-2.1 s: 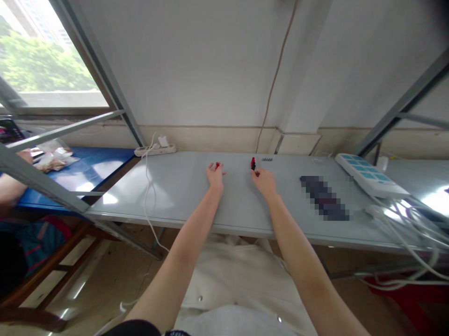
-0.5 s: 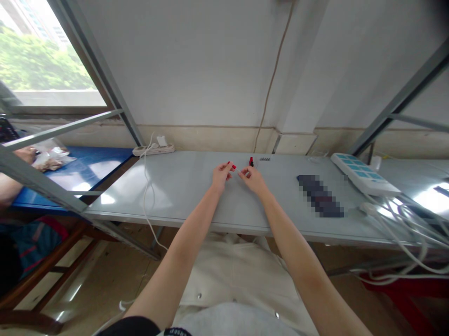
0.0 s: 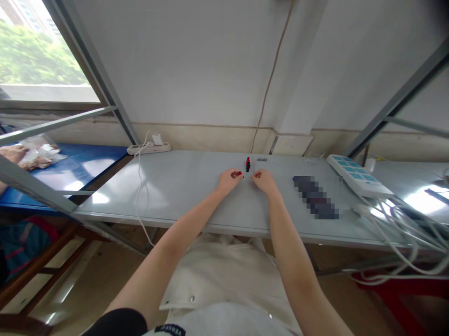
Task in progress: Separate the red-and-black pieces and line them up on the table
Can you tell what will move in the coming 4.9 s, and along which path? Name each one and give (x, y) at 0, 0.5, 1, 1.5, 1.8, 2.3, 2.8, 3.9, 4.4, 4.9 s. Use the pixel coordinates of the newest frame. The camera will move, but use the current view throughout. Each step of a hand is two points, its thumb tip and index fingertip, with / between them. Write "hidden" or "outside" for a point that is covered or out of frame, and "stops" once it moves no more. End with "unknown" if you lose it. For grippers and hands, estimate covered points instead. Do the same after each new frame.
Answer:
small red cap piece: (239, 174) (246, 171) (247, 173) (248, 172) (246, 172) (241, 170) (242, 170) (239, 172) (230, 168) (196, 164)
left hand: (243, 175)/(242, 175) (251, 172)/(250, 173) (254, 175)/(251, 173) (249, 175)/(250, 172) (246, 173)/(246, 171) (240, 171)/(239, 170) (240, 171)/(238, 169) (241, 175)/(241, 173) (233, 170)/(233, 169) (198, 165)/(198, 168)
right hand: (254, 178)/(253, 178) (255, 177)/(253, 175) (253, 177)/(253, 176) (255, 176)/(255, 176) (253, 176)/(253, 177) (251, 176)/(252, 177) (246, 179)/(246, 178) (243, 178)/(244, 178) stops

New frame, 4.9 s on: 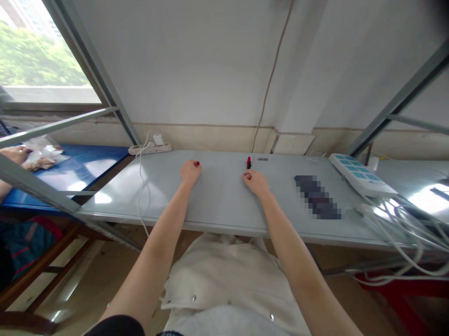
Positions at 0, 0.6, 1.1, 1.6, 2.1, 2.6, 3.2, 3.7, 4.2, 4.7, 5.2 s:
thin clear plastic stick: hidden hidden hidden hidden (259, 193) (257, 188) (253, 175) (256, 172) (256, 172) (255, 171) (256, 175)
left hand: (199, 164)/(198, 167) (198, 171)/(198, 170) (203, 172)/(199, 173) (256, 206)/(257, 198) (252, 198)/(251, 194) (251, 192)/(249, 189) (247, 182)/(247, 180) (254, 178)/(255, 176) (254, 175)/(256, 174) (253, 172)/(253, 171) (246, 169)/(251, 163)
right hand: (244, 176)/(243, 175) (245, 175)/(244, 175) (254, 167)/(252, 169) (254, 170)/(253, 172) (263, 180)/(258, 178) (266, 189)/(263, 190) (256, 171)/(256, 170) (256, 171)/(255, 170) (257, 172)/(256, 170) (257, 171)/(256, 177) (258, 171)/(261, 175)

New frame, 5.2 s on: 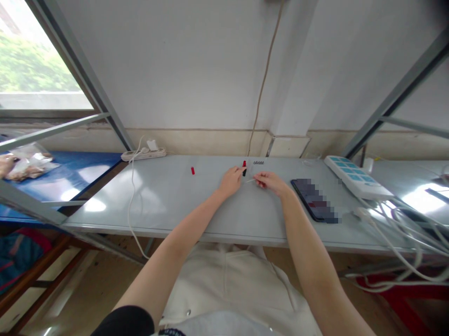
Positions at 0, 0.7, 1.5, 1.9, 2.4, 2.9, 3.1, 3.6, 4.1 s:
small black cap piece: (244, 173) (242, 172) (226, 169) (226, 166) (227, 162) (224, 166) (223, 168) (221, 169) (228, 174)
thin clear plastic stick: (251, 180) (250, 180) (238, 170) (238, 171) (237, 170) (234, 173) (232, 174) (231, 175) (234, 177)
left hand: (240, 174)/(246, 168) (239, 173)/(239, 173) (223, 170)/(222, 171) (224, 171)/(223, 164) (227, 175)/(223, 160) (222, 169)/(221, 163) (219, 166)/(218, 166) (218, 165)/(219, 165) (226, 170)/(226, 171)
right hand: (253, 177)/(256, 180) (253, 176)/(255, 179) (243, 166)/(242, 169) (241, 169)/(242, 171) (238, 174)/(239, 170) (237, 177)/(235, 171) (234, 179)/(232, 171) stops

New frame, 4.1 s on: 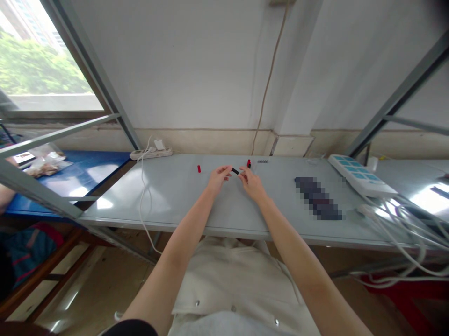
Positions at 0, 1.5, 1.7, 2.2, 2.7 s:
small black cap piece: (235, 171) (205, 169) stops
left hand: (233, 168)/(232, 169) (203, 166)/(206, 167) stops

